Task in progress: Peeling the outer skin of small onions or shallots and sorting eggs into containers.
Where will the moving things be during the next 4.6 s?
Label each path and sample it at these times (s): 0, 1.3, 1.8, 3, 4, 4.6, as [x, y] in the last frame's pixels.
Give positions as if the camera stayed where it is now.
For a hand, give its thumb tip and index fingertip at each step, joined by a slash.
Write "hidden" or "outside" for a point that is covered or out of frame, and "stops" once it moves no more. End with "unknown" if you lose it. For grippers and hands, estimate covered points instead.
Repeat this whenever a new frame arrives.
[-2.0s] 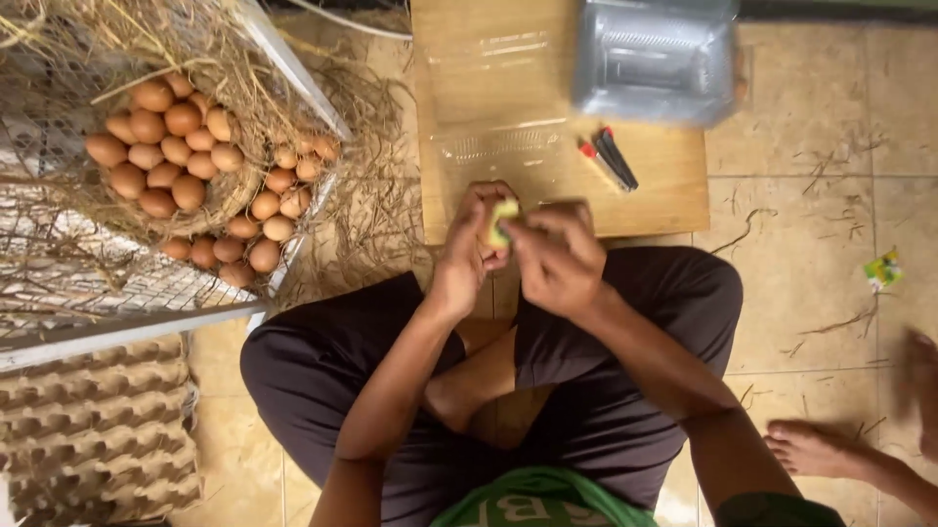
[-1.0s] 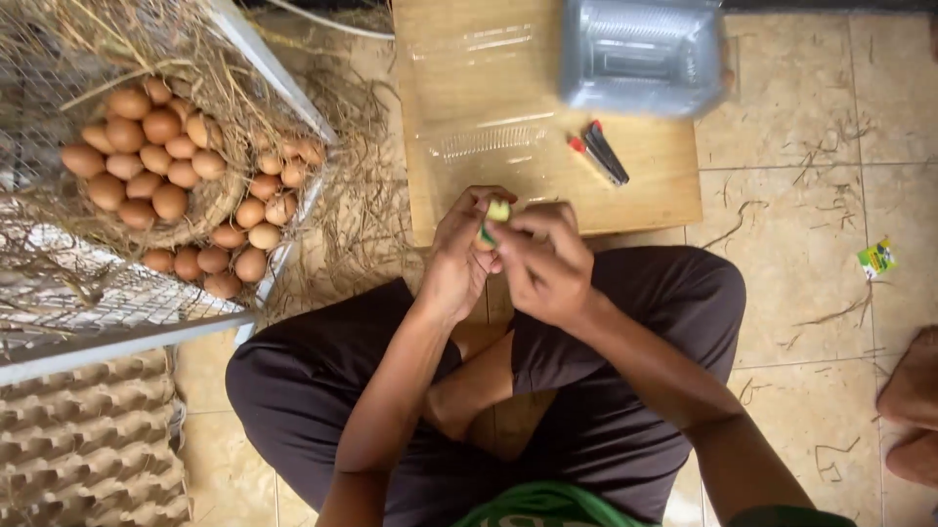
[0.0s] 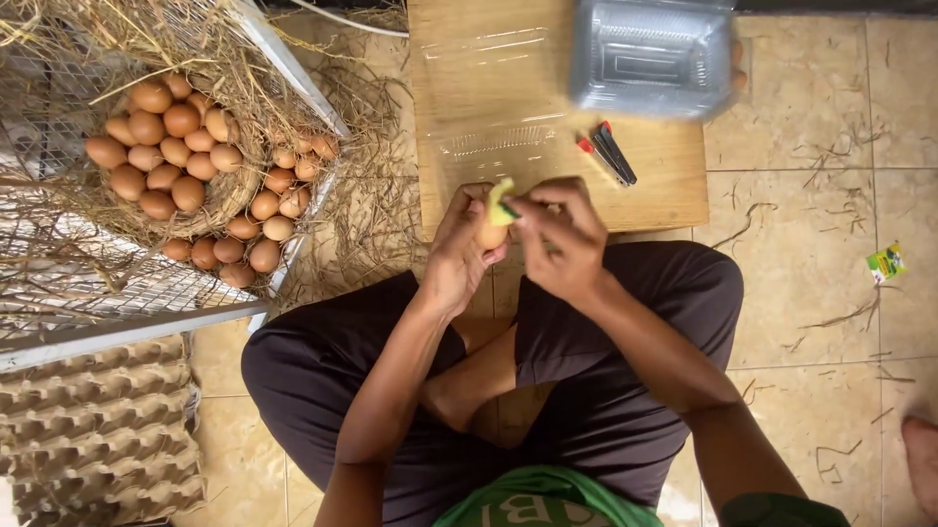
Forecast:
yellow and green sponge: [501, 205] [501, 223] [479, 257] [478, 265] [497, 237] [482, 258]
brown egg: [491, 230] [485, 234] [486, 221] [486, 232] [482, 248] [488, 227]
left hand: [476, 202]/[495, 191] [479, 205]/[499, 198] [494, 212]/[506, 209] [472, 217]/[505, 211] [488, 214]/[510, 203] [481, 215]/[513, 205]
right hand: [529, 202]/[507, 201] [524, 226]/[505, 228] [484, 252]/[477, 256] [486, 263]/[477, 268] [520, 231]/[502, 236] [494, 262]/[485, 265]

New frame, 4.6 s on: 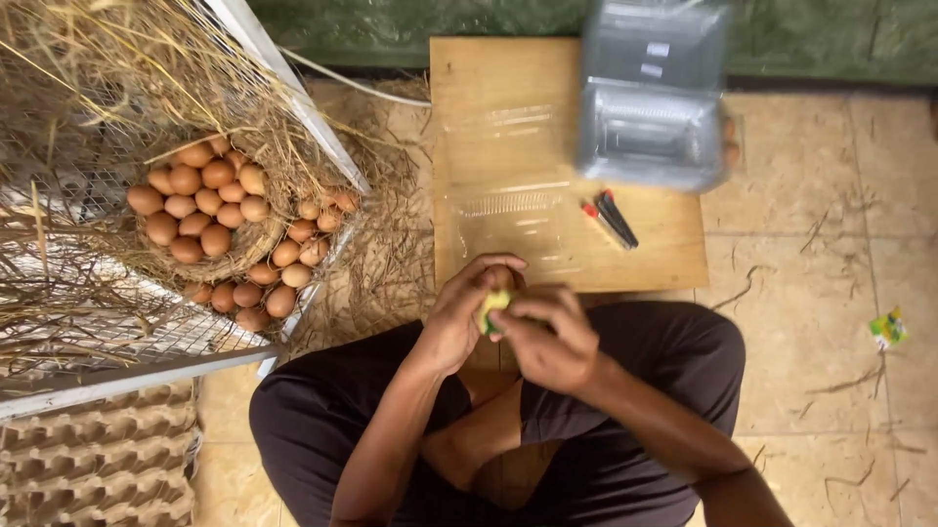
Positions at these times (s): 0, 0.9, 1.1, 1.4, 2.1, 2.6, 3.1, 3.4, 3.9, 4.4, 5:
yellow and green sponge: [492, 310] [490, 306] [483, 305] [485, 285] [682, 175] [662, 182] [620, 209] [592, 211] [603, 192] [591, 184] [589, 175]
brown egg: [498, 281] [485, 286] [481, 278] [471, 272] [524, 200] [515, 203] [524, 206] [531, 214] [525, 203] stops
brown egg: [195, 152] [195, 152] [195, 152] [195, 152] [195, 152] [195, 152] [195, 152] [195, 152] [195, 152] [168, 147] [126, 137]
left hand: [492, 271]/[521, 262] [486, 266]/[509, 260] [482, 255]/[506, 270] [468, 260]/[492, 252] [560, 208]/[542, 195] [555, 207]/[531, 205] [567, 206]/[534, 205] [534, 212]/[526, 215] [231, 232]/[200, 202] [204, 138]/[174, 148] [132, 133]/[100, 137]
right hand: [504, 315]/[495, 317] [512, 304]/[498, 302] [493, 312]/[477, 308] [501, 293]/[491, 293] [687, 180]/[690, 166] [663, 186]/[665, 173] [626, 210]/[625, 201] [599, 214]/[593, 204] [608, 196]/[613, 183] [596, 187]/[597, 176] [597, 182]/[597, 168]

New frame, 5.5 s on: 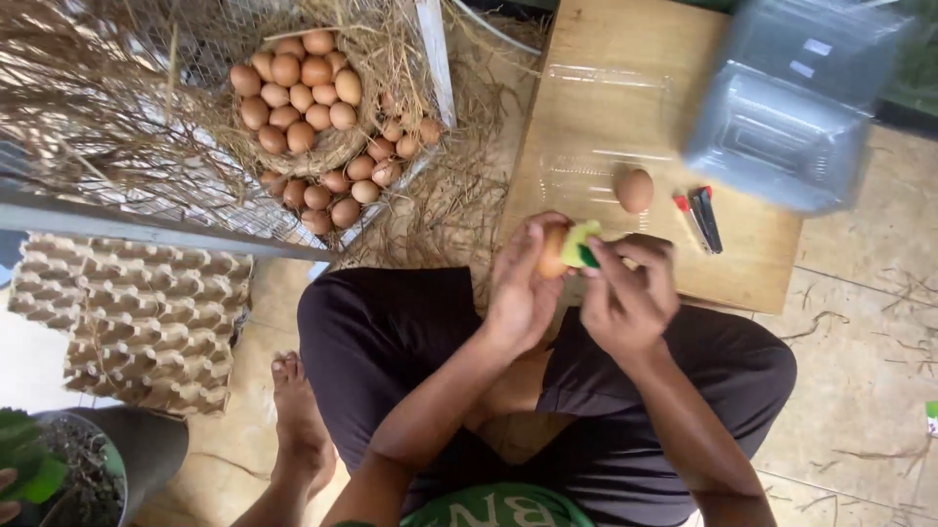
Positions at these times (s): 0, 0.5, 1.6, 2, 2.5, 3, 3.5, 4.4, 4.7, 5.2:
yellow and green sponge: [582, 246] [543, 304] [544, 298] [549, 281] [537, 292] [534, 298] [528, 302] [535, 299] [526, 300] [524, 310]
brown egg: [551, 250] [545, 271] [533, 303] [536, 289] [531, 296] [537, 282] [538, 283] [530, 303] [532, 279] [535, 282]
left hand: [531, 223]/[562, 214] [531, 259]/[559, 256] [538, 278]/[555, 277] [519, 267]/[551, 262] [529, 273]/[554, 272] [530, 271]/[556, 274] [526, 271]/[554, 284] [533, 281]/[551, 282] [523, 274]/[545, 269] [521, 276]/[549, 271]
right hand: [596, 252]/[588, 237] [558, 305]/[539, 300] [551, 306]/[536, 295] [566, 287]/[550, 275] [550, 300]/[539, 292] [545, 305]/[523, 294] [539, 313]/[527, 304] [540, 305]/[525, 294] [531, 311]/[517, 300] [534, 320]/[521, 311]

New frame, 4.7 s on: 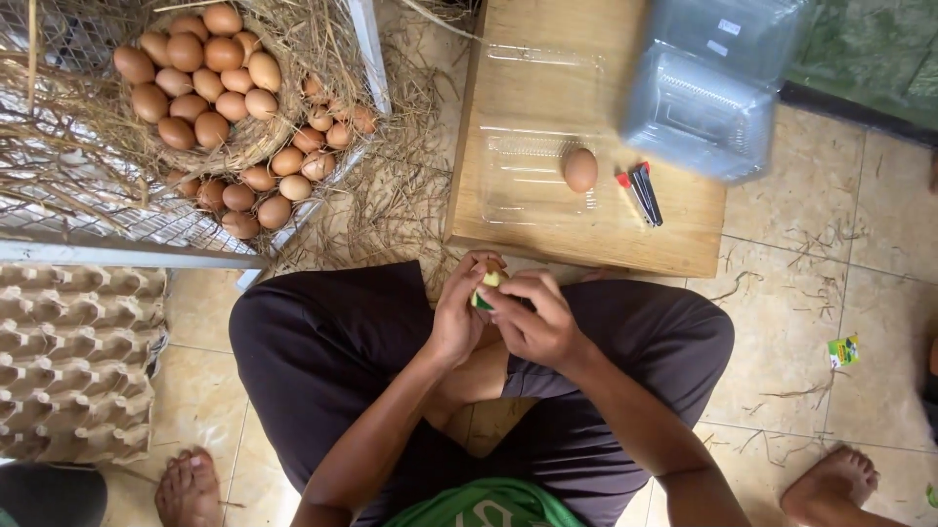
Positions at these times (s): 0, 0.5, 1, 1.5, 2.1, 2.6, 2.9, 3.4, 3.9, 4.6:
yellow and green sponge: [485, 290] [485, 300] [501, 274] [489, 276] [498, 271] [487, 291] [489, 277] [475, 297] stops
brown egg: [487, 268] [490, 271] [486, 289] [481, 269] [483, 276] [473, 279] [471, 285] [483, 271] stops
left hand: [478, 263]/[499, 257] [476, 265]/[504, 258] [481, 264]/[495, 272] [474, 259]/[498, 254] [468, 258]/[493, 248] [483, 267]/[480, 257] [460, 256]/[484, 258] [480, 257]/[496, 264] [469, 256]/[485, 265] [476, 261]/[491, 260]
right hand: [491, 300]/[477, 290] [497, 310]/[483, 301] [511, 283]/[499, 275] [505, 284]/[496, 276] [508, 281]/[494, 268] [500, 296]/[484, 289] [502, 284]/[492, 274] [488, 301]/[472, 294] stops

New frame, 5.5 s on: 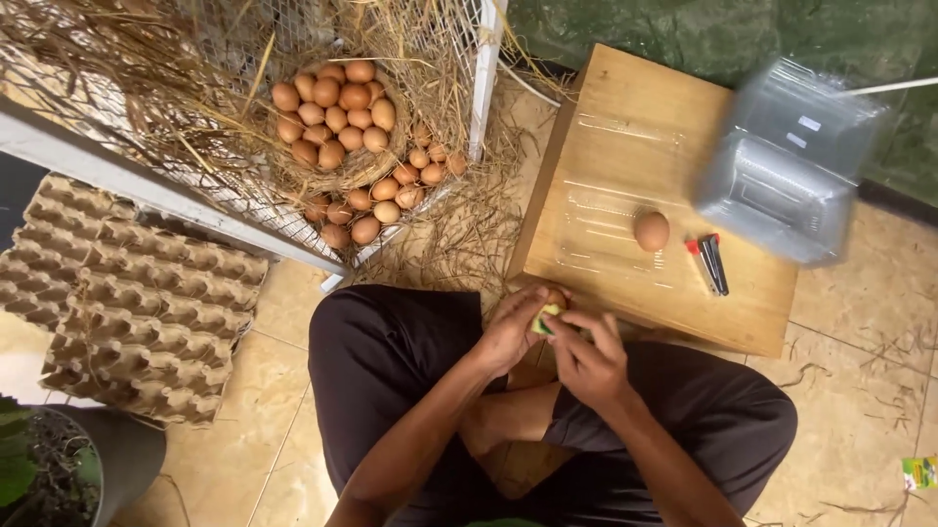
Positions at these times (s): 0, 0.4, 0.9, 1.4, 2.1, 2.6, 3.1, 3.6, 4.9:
yellow and green sponge: [545, 319] [563, 306] [555, 299] [554, 300] [551, 306] [552, 303] [550, 303] [537, 314] [540, 305]
right hand: [555, 327]/[542, 319] [571, 308]/[564, 297] [563, 305]/[553, 295] [562, 304]/[554, 295] [559, 309]/[548, 300] [559, 309]/[551, 302] [565, 306]/[552, 301] [553, 322]/[542, 315] [552, 315]/[545, 308]

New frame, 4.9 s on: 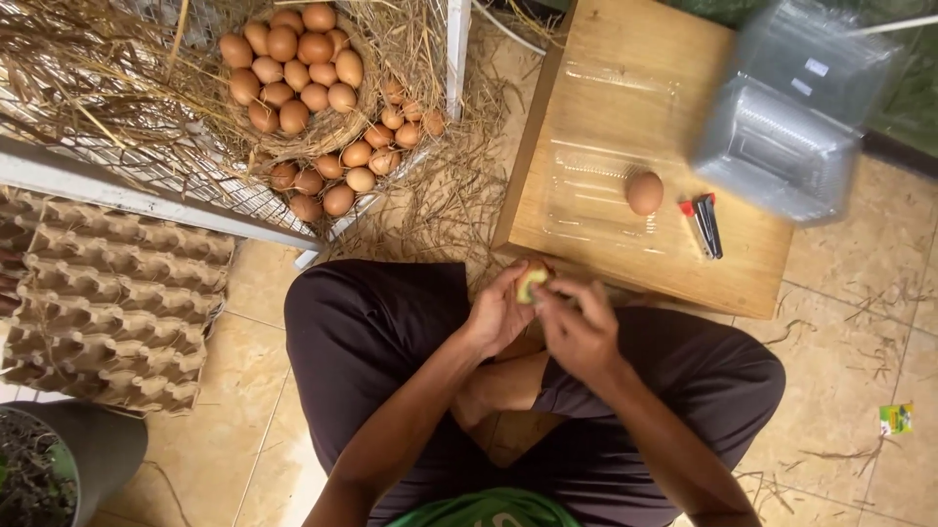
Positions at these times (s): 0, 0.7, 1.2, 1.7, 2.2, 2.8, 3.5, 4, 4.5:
yellow and green sponge: [531, 284] [539, 274] [524, 291] [527, 294] [519, 305] [832, 242] [841, 248] [812, 242] [765, 248]
brown egg: [528, 275] [528, 277] [536, 271] [536, 274] [532, 277] [618, 178] [617, 175] [627, 182] [607, 188]
left hand: [525, 256]/[546, 264] [520, 255]/[548, 256] [525, 255]/[545, 255] [531, 266]/[549, 257] [518, 259]/[548, 256] [646, 186]/[618, 161] [637, 181]/[613, 148] [641, 187]/[607, 110] [620, 185]/[592, 126]
right hand: [544, 294]/[536, 288] [552, 281]/[544, 276] [533, 297]/[525, 292] [531, 300]/[519, 297] [522, 309]/[513, 309] [827, 245]/[842, 230] [841, 249]/[852, 234] [811, 246]/[817, 229] [764, 249]/[773, 237]

